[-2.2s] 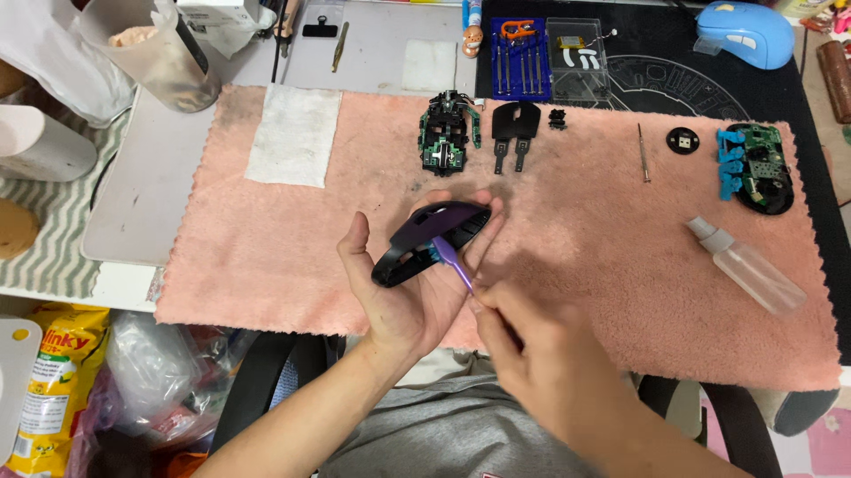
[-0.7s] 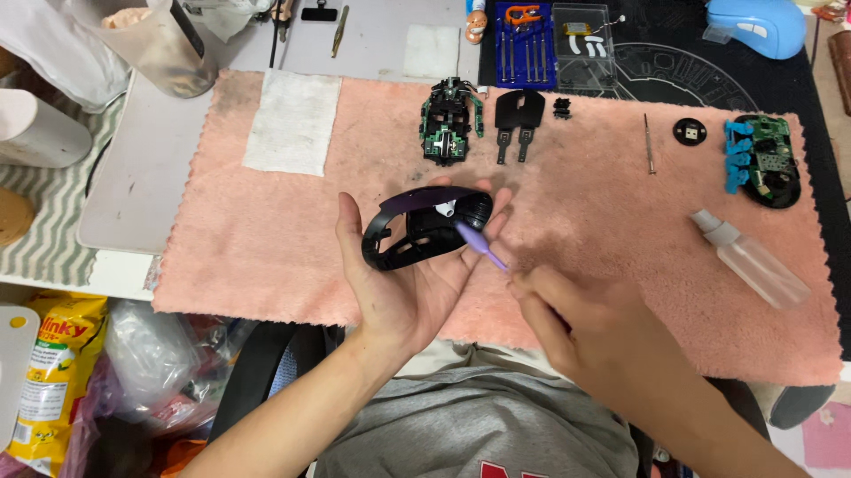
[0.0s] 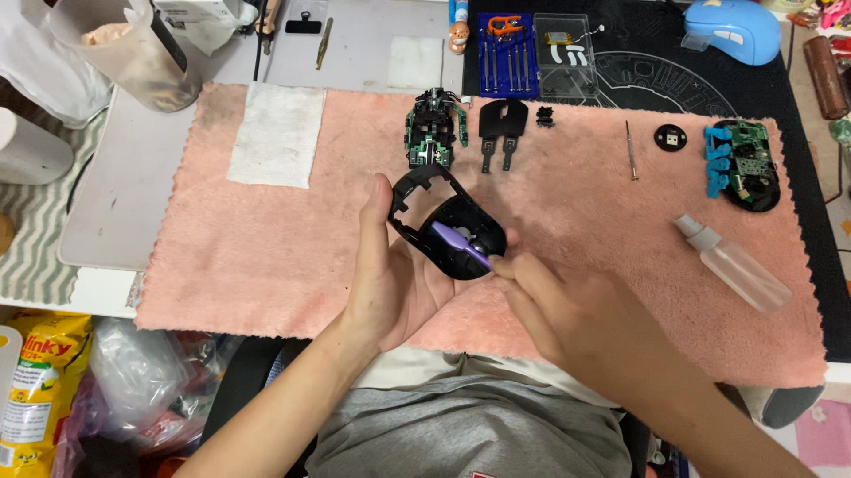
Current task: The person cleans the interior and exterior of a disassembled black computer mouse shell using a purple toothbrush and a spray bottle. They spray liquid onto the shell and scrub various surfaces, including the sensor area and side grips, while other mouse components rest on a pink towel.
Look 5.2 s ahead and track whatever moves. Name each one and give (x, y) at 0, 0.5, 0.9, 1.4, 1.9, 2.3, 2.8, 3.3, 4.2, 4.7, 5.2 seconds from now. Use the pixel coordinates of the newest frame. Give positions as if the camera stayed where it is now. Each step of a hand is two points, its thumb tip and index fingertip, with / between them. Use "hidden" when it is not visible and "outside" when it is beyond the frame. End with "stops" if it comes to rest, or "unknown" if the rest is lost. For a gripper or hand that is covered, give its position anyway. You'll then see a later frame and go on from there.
black computer mouse shell: (447, 222) (441, 226) (433, 233) (440, 235) (443, 233) (444, 230) (449, 232) (446, 232) (455, 230) stops
purple toothbrush: (473, 251) (477, 294) (460, 294) (471, 303) (478, 303) (459, 271) (467, 258) (482, 273) (480, 256) stops
left hand: (382, 183)/(490, 211) (379, 175)/(469, 213) (381, 184)/(468, 218) (375, 183)/(475, 222) (373, 186)/(466, 192) (373, 186)/(465, 182) (378, 187)/(478, 206) (381, 191)/(495, 225) (392, 196)/(484, 216) (395, 196)/(491, 213) (397, 200)/(491, 216)
right hand: (513, 293)/(491, 265) (506, 343)/(512, 344) (483, 345)/(479, 334) (496, 360)/(490, 349) (500, 361)/(506, 356) (483, 330)/(481, 314) (489, 310)/(482, 300) (506, 316)/(516, 335) (494, 296)/(498, 296) (501, 301)/(508, 304) (497, 302)/(498, 307)

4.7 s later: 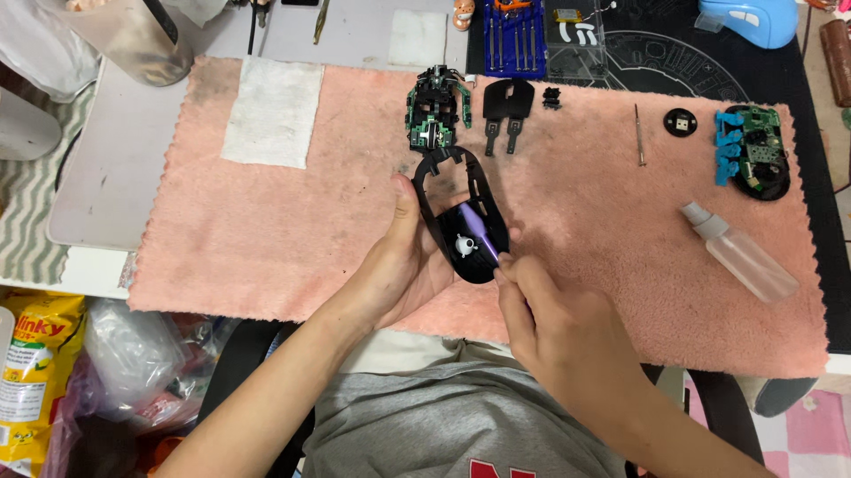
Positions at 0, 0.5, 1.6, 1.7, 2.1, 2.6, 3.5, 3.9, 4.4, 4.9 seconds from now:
black computer mouse shell: (461, 215) (462, 216) (462, 218) (466, 220) (461, 219) (462, 216) (457, 226) (458, 227) (468, 227) (479, 230)
purple toothbrush: (487, 243) (487, 244) (497, 262) (515, 277) (494, 249) (491, 245) (476, 259) (479, 257) (497, 275) (508, 294)
left hand: (398, 178)/(498, 198) (400, 182)/(498, 201) (402, 184)/(488, 196) (406, 186)/(494, 199) (401, 187)/(487, 202) (400, 181)/(492, 202) (397, 181)/(496, 212) (397, 184)/(495, 225) (415, 193)/(487, 203) (448, 207)/(494, 216)
right hand: (505, 289)/(512, 292) (501, 290)/(503, 295) (523, 307)/(530, 323) (547, 320)/(551, 330) (518, 293)/(531, 300) (513, 294)/(513, 292) (507, 295)/(510, 306) (513, 298)/(507, 295) (533, 331)/(527, 319) (539, 342)/(540, 346)

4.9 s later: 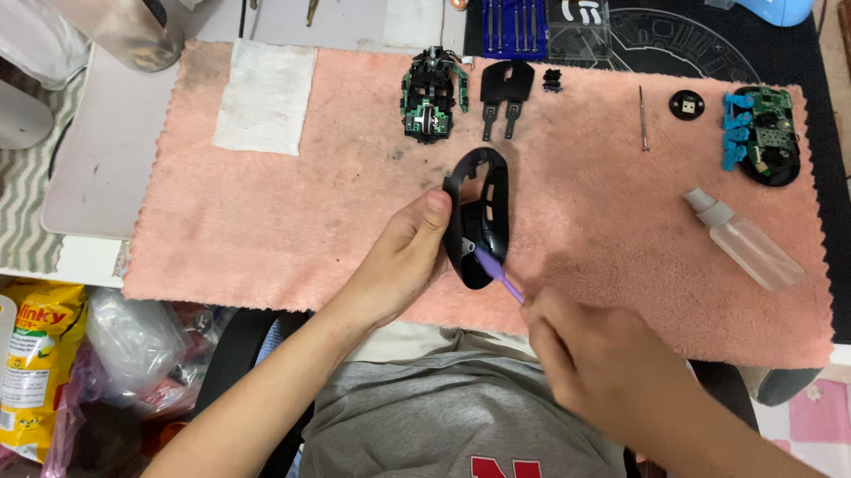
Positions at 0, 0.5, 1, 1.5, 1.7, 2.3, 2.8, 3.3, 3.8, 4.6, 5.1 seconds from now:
purple toothbrush: (507, 283) (520, 271) (522, 263) (520, 276) (512, 267) (513, 291) (507, 279) (510, 271) (493, 249) (496, 240) (492, 251)
left hand: (443, 194)/(493, 203) (452, 195)/(493, 197) (452, 200)/(493, 192) (455, 203)/(500, 200) (457, 203)/(500, 205) (458, 212)/(501, 209) (448, 201)/(496, 196) (436, 190)/(494, 193) stops
right hand: (538, 331)/(539, 336) (560, 323)/(557, 325) (554, 313)/(554, 313) (557, 321)/(552, 325) (540, 314)/(543, 312) (541, 331)/(541, 338) (527, 320)/(544, 336) (539, 314)/(536, 318) (509, 295)/(507, 298) (509, 290)/(507, 290) (514, 295)/(524, 302)

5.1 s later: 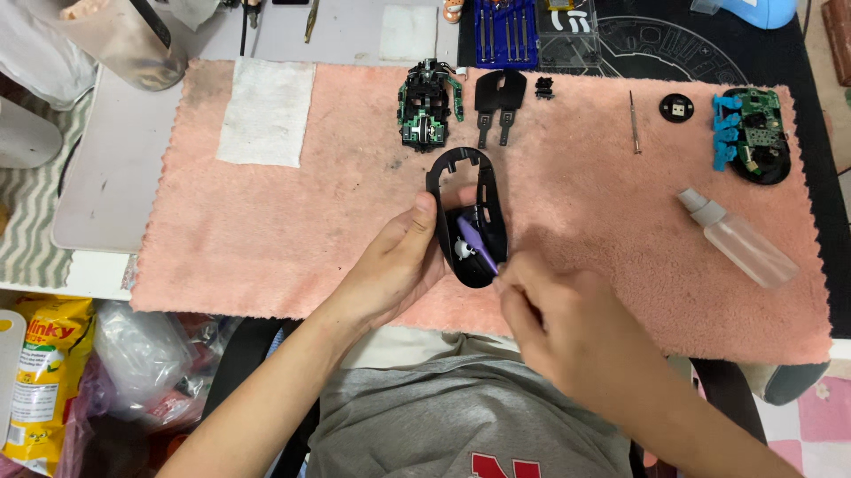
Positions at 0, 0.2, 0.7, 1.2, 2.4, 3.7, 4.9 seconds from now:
black computer mouse shell: (467, 216) (468, 218) (468, 217) (468, 216) (470, 217) (476, 217) (483, 239)
purple toothbrush: (485, 255) (489, 254) (491, 254) (489, 249) (492, 243) (498, 241) (523, 265)
left hand: (426, 196)/(484, 195) (428, 197)/(484, 194) (426, 196)/(484, 195) (427, 197)/(483, 195) (430, 200)/(484, 196) (441, 202)/(487, 202) (468, 208)/(491, 238)
right hand: (508, 297)/(518, 304) (507, 296)/(523, 304) (516, 295)/(516, 307) (506, 295)/(508, 290) (508, 285)/(511, 287) (514, 283)/(523, 280) (581, 304)/(585, 304)

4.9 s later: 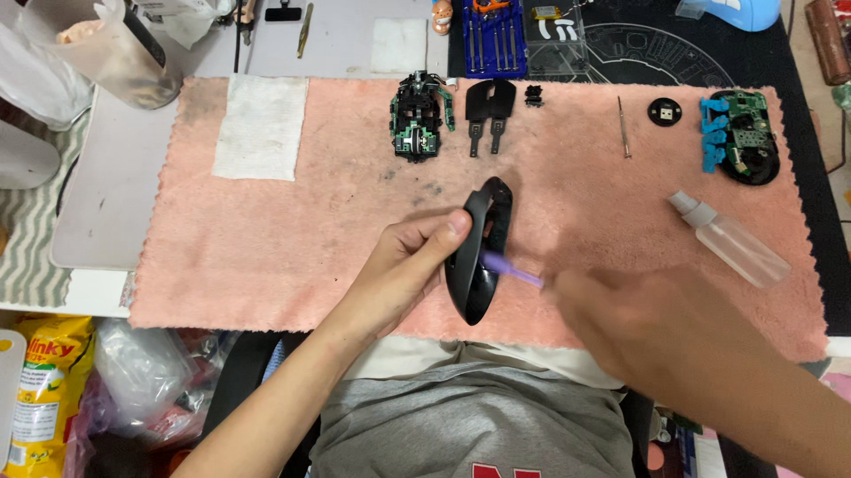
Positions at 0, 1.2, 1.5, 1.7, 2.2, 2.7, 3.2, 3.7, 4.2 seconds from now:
black computer mouse shell: (477, 250) (492, 263) (492, 264) (491, 261) (476, 245) (452, 218) (450, 219) (430, 212) (435, 210)
purple toothbrush: (519, 274) (526, 282) (530, 292) (546, 316) (531, 254) (524, 266) (485, 256) (470, 249) (480, 289)
left hand: (462, 220)/(486, 249) (477, 234)/(491, 267) (478, 236)/(488, 269) (477, 234)/(487, 272) (440, 220)/(486, 222) (407, 198)/(463, 179) (404, 197)/(457, 176) (381, 188)/(439, 165) (387, 188)/(434, 161)
right hand: (578, 311)/(582, 312) (565, 315)/(534, 289) (566, 320)/(605, 334) (584, 334)/(625, 365) (570, 292)/(581, 305) (558, 302)/(552, 296) (495, 296)/(515, 311) (487, 292)/(502, 311) (510, 323)/(539, 354)

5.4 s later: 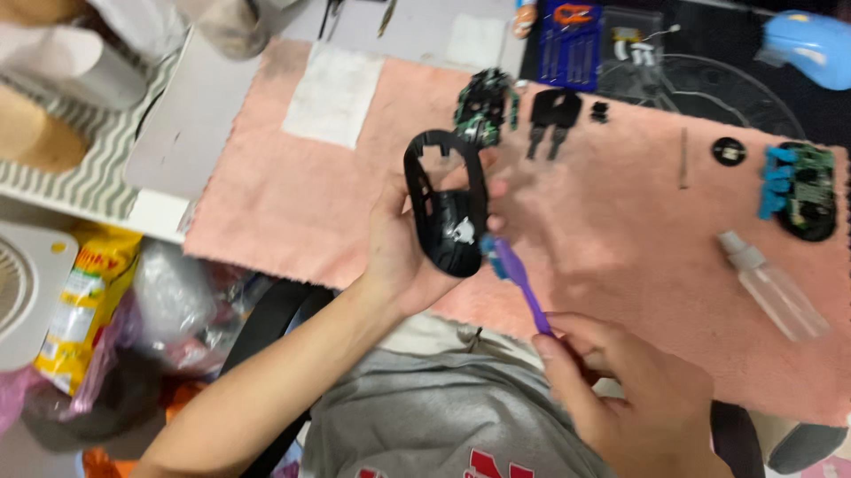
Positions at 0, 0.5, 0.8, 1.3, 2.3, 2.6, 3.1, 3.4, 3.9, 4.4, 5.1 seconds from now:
black computer mouse shell: (447, 203) (420, 190) (405, 178) (412, 175) (432, 175) (431, 171) (439, 171) stops
purple toothbrush: (527, 292) (445, 256) (445, 249) (449, 242) (489, 253) (467, 220) (482, 235) (474, 231) (469, 216) (475, 248) (474, 260)
left hand: (413, 167)/(494, 156) (381, 156)/(451, 159) (360, 148)/(427, 142) (350, 145)/(427, 139) (363, 153)/(448, 147) (365, 149)/(444, 129) (378, 149)/(447, 127) (381, 152)/(450, 130) (378, 148)/(450, 131) (376, 151)/(450, 130) (384, 147)/(461, 145)
right hand: (550, 337)/(554, 321) (455, 309)/(469, 317) (462, 300)/(471, 304) (488, 285)/(464, 273) (508, 288)/(510, 290) (477, 251)/(493, 265) (489, 268)/(496, 270) (482, 269)/(487, 270) (481, 245)/(487, 253) (485, 282)/(499, 296) (488, 299)/(503, 316)

